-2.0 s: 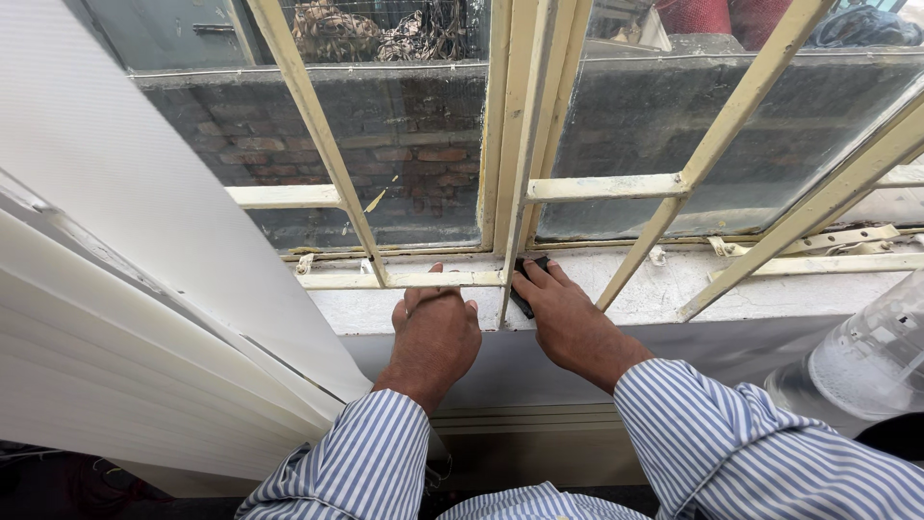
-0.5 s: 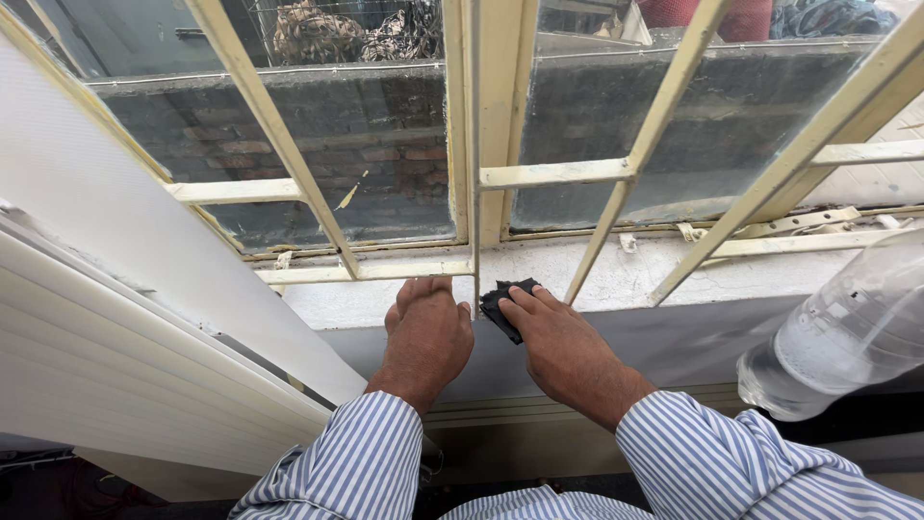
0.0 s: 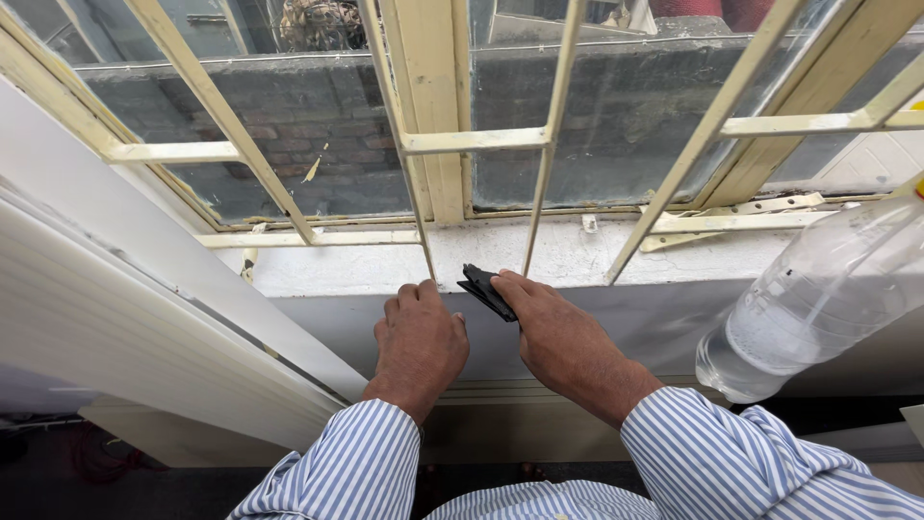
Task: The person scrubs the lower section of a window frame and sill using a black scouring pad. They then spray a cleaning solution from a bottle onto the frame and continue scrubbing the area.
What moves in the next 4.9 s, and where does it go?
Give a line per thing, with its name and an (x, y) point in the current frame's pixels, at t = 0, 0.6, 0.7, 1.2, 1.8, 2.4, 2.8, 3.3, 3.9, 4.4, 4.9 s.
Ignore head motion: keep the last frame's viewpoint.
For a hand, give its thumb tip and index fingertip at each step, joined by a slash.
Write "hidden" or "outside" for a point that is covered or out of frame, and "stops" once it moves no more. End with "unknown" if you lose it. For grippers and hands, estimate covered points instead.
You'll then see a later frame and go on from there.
black scouring pad: (488, 292) (560, 343) (581, 336) (633, 294) (698, 276) (685, 276) (655, 272) (612, 278) (571, 269) (559, 266) (556, 267)
clear spray bottle with yellow and white nozzle: (816, 296) (816, 296) (816, 296) (816, 296) (837, 279) (896, 267) (849, 320) (738, 410) (677, 413) (649, 395) (638, 394)
left hand: (458, 321)/(427, 293) (563, 356)/(549, 303) (582, 352)/(565, 332) (615, 310)/(604, 291) (684, 291)/(669, 272) (678, 294)/(656, 279) (649, 289)/(627, 274) (610, 291)/(590, 281) (568, 281)/(549, 270) (554, 279)/(539, 270) (548, 280)/(532, 272)
right hand: (537, 322)/(505, 281) (581, 351)/(568, 332) (595, 347)/(590, 329) (800, 275)/(829, 252) (909, 179)/outside outside (893, 251)/(910, 227) (725, 370)/(733, 326) (667, 392)/(619, 349) (639, 370)/(611, 320) (625, 367)/(598, 312)

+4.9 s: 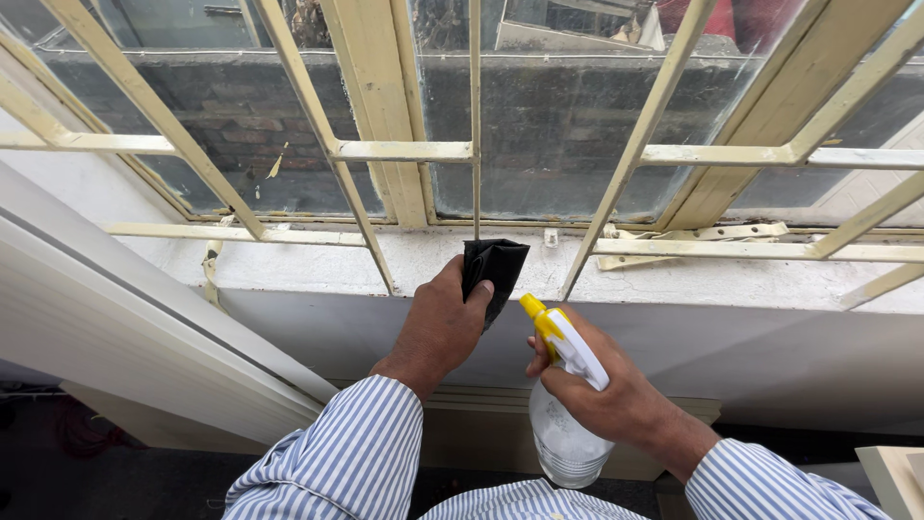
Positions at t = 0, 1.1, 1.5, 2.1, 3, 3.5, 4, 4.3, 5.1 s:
black scouring pad: (495, 272) (494, 269) (498, 269) (496, 278) (342, 299) (158, 299) (134, 291) (164, 310) (268, 314)
clear spray bottle with yellow and white nozzle: (570, 404) (579, 401) (580, 406) (600, 412) (382, 397) (97, 353) (146, 332) (139, 338) (151, 231)
white vertical blinds: (123, 318) (123, 318) (123, 318) (123, 318) (123, 318) outside outside outside outside
left hand: (484, 284)/(474, 276) (484, 283)/(473, 269) (488, 283)/(477, 270) (490, 293)/(474, 279) (336, 309)/(326, 301) (151, 316)/(150, 317) (120, 311)/(122, 305) (148, 325)/(156, 326) (252, 331)/(259, 328)
right hand: (547, 375)/(528, 319) (559, 375)/(531, 333) (554, 376)/(529, 343) (557, 382)/(531, 349) (394, 344)/(356, 283) (151, 273)/(151, 215) (164, 238)/(214, 209) (158, 256)/(210, 190) (256, 283)/(261, 251)

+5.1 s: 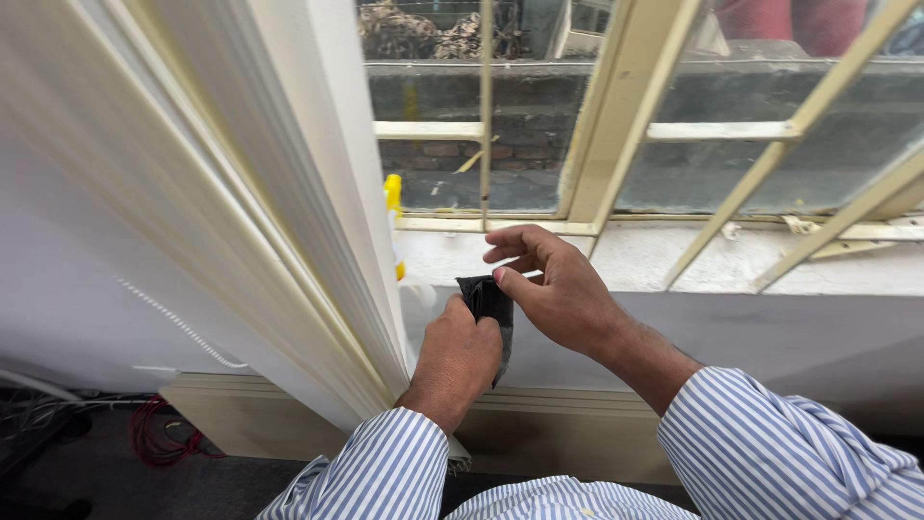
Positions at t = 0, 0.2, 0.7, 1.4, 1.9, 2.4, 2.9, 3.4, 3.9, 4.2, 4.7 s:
black scouring pad: (488, 308) (534, 307) (705, 304) (701, 234) (682, 249) (716, 281) (692, 263) (674, 258) (707, 284) (687, 262) (711, 293)
white vertical blinds: (267, 209) (425, 291) stops
left hand: (484, 324)/(472, 323) (532, 317)/(511, 311) (718, 305)/(697, 312) (698, 289)/(671, 293) (679, 269)/(658, 270) (675, 275)/(653, 270) (673, 283)/(653, 269) (665, 283)/(644, 267) (667, 280)/(646, 267) (665, 281)/(642, 269) (670, 282)/(651, 267)
right hand: (503, 275)/(494, 244) (568, 322)/(552, 279) (712, 362)/(713, 273) (730, 249)/(715, 206) (711, 258)/(684, 229) (750, 309)/(700, 257) (728, 287)/(690, 250) (709, 271)/(673, 239) (745, 304)/(690, 267) (721, 280)/(680, 244) (750, 322)/(697, 268)

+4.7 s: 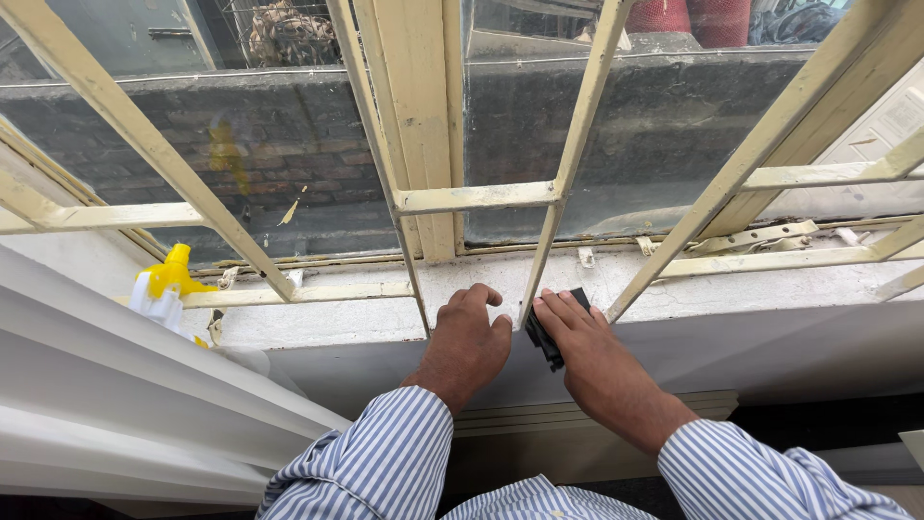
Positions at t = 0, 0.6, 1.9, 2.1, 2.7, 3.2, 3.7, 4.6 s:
black scouring pad: (550, 326) (537, 292) (555, 327) (550, 298) (554, 321) (550, 317) (536, 285) (540, 293)
right hand: (585, 355)/(537, 301) (565, 309)/(530, 275) (591, 358)/(555, 302) (577, 318)/(551, 275) (586, 347)/(557, 295) (584, 346)/(549, 291) (565, 302)/(534, 270) (571, 306)/(540, 271)

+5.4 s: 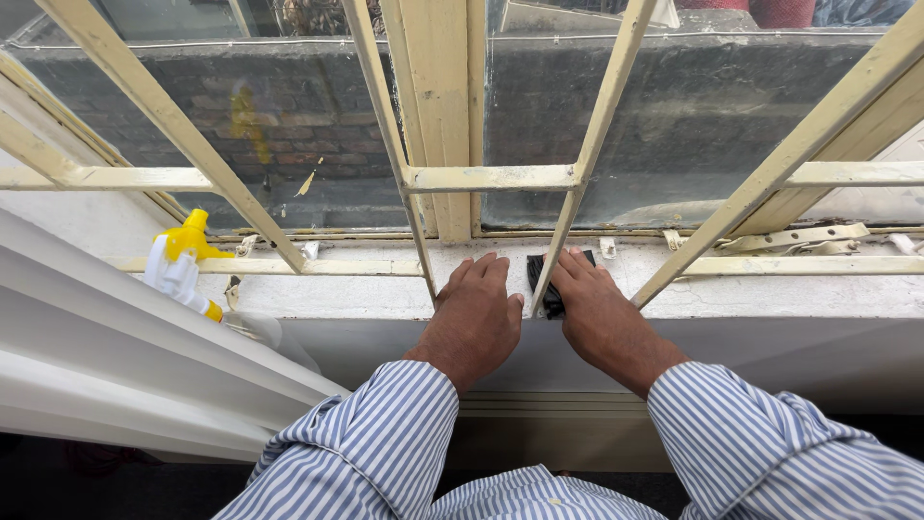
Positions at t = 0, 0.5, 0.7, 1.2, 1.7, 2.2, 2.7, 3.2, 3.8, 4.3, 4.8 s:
black scouring pad: (549, 282) (551, 280) (530, 267) (519, 258) (523, 259) (560, 285) (582, 307) (558, 279) (523, 227) (514, 238) (508, 228)
right hand: (576, 301)/(548, 266) (577, 293)/(550, 256) (549, 280)/(530, 247) (528, 266)/(507, 246) (530, 269)/(509, 253) (579, 299)/(541, 285) (605, 313)/(560, 290) (581, 294)/(545, 274) (541, 244)/(524, 215) (535, 254)/(515, 233) (519, 241)/(506, 218)

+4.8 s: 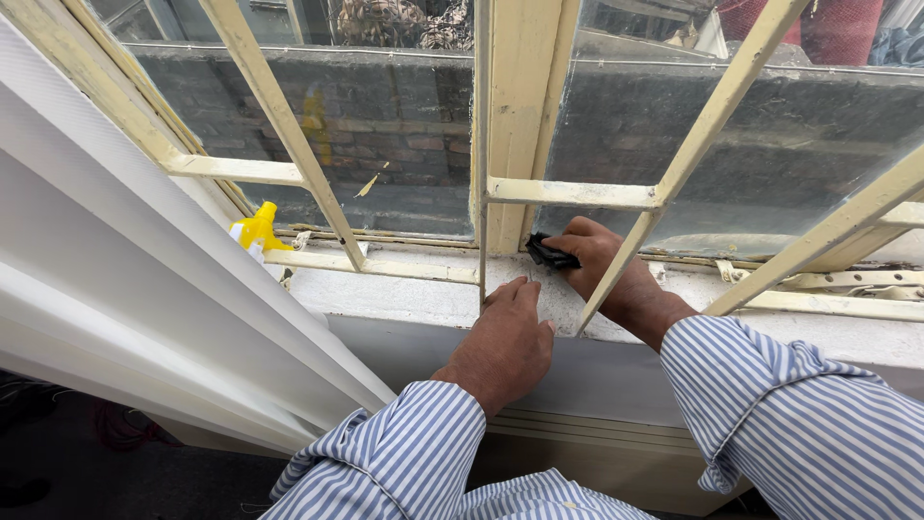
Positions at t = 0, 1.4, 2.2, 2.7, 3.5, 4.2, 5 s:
black scouring pad: (550, 253) (569, 260) (582, 263) (591, 278) (586, 291) (593, 299) (598, 320)
left hand: (548, 331)/(525, 288) (558, 334)/(534, 292) (555, 335)/(533, 294) (555, 337)/(534, 295) (555, 339)/(535, 298) (558, 342)/(537, 298) (563, 341)/(545, 301)
right hand: (561, 267)/(549, 243) (585, 282)/(573, 250) (593, 279)/(585, 254) (610, 299)/(592, 275) (614, 308)/(583, 281) (616, 314)/(590, 295) (631, 336)/(597, 296)

